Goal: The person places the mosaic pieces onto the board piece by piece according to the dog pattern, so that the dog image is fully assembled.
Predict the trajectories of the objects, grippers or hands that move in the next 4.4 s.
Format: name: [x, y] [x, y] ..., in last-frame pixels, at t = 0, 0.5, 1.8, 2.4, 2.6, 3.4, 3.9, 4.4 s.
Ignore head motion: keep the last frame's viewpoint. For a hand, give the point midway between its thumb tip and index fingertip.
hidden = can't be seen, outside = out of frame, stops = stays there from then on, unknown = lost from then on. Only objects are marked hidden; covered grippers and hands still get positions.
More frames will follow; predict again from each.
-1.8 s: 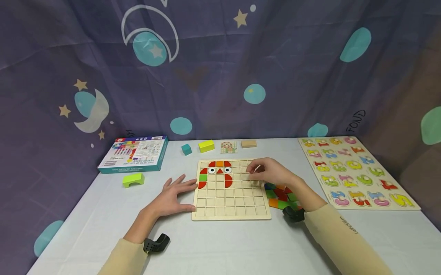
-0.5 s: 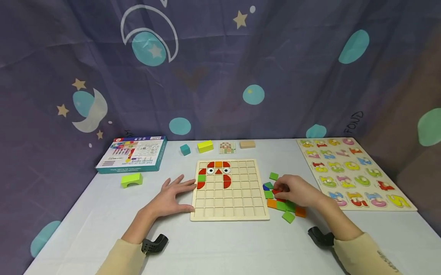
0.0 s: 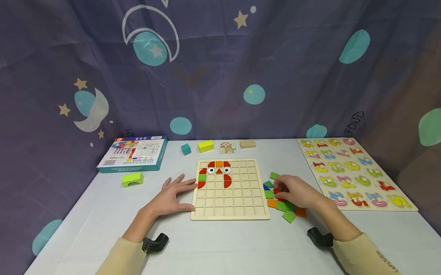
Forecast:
red quarter-circle mosaic tile: [278, 191] [276, 190] [271, 191] [259, 189] [249, 184] [219, 174] [211, 177] [211, 178]
right hand: [281, 195] [281, 190] [276, 191] [264, 189] [254, 184] [224, 174] [216, 176] [215, 178]

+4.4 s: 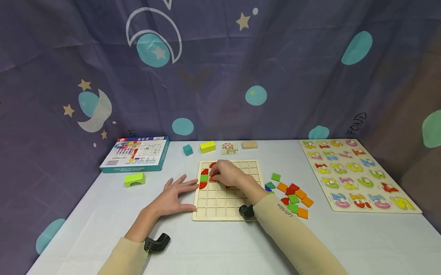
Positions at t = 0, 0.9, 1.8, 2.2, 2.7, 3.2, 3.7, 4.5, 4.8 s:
red quarter-circle mosaic tile: [294, 187] [294, 187] [294, 187] [293, 187] [292, 185] [270, 180] [239, 183] [214, 185] [213, 185]
right hand: [217, 179] [251, 173] [295, 184] [298, 187] [297, 186] [275, 180] [245, 183] [220, 183] [219, 184]

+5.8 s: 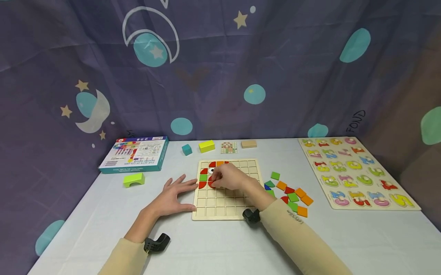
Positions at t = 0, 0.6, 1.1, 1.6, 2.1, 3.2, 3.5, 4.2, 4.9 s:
orange square mosaic tile: [281, 186] [281, 186] [281, 186] [281, 186] [281, 186] [249, 180] [229, 180] [220, 184] [220, 185]
right hand: [219, 185] [241, 175] [266, 180] [285, 182] [285, 187] [254, 179] [235, 179] [224, 182] [224, 183]

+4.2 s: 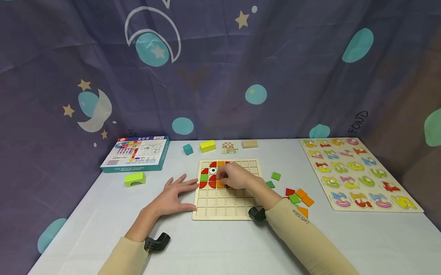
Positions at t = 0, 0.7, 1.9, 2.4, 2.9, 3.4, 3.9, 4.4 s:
right hand: [225, 182] [225, 183] [272, 187] [278, 202] [277, 204] [278, 199] stops

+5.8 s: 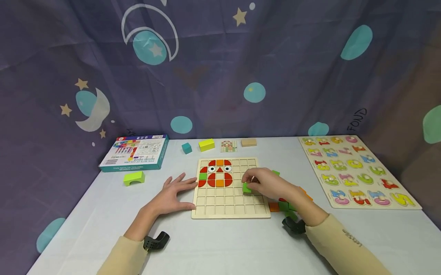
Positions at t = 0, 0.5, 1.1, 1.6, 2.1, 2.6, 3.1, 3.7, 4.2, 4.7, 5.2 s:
green square mosaic tile: [247, 188] [227, 186] [220, 190] stops
green square mosaic tile: [291, 216] [291, 216] [291, 216] [291, 216] [291, 216] [291, 216] [291, 216] [291, 216] [291, 217] [290, 214] [285, 206]
right hand: [252, 186] [231, 185] [224, 191] [224, 191] [227, 191] [248, 185] [276, 189] [294, 209] [294, 220] [293, 217] [289, 207]

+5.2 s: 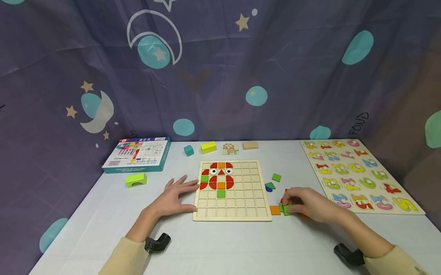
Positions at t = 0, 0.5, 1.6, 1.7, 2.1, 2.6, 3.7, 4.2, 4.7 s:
green square mosaic tile: [287, 209] [272, 198] [222, 200] stops
green square mosaic tile: [276, 177] [276, 177] [276, 177] [276, 177] [276, 177] [276, 177] [276, 177] [275, 178] [257, 182]
right hand: [290, 210] [277, 196] [227, 199] [226, 199] [226, 203] [251, 194] [282, 176] [282, 177] [264, 180]

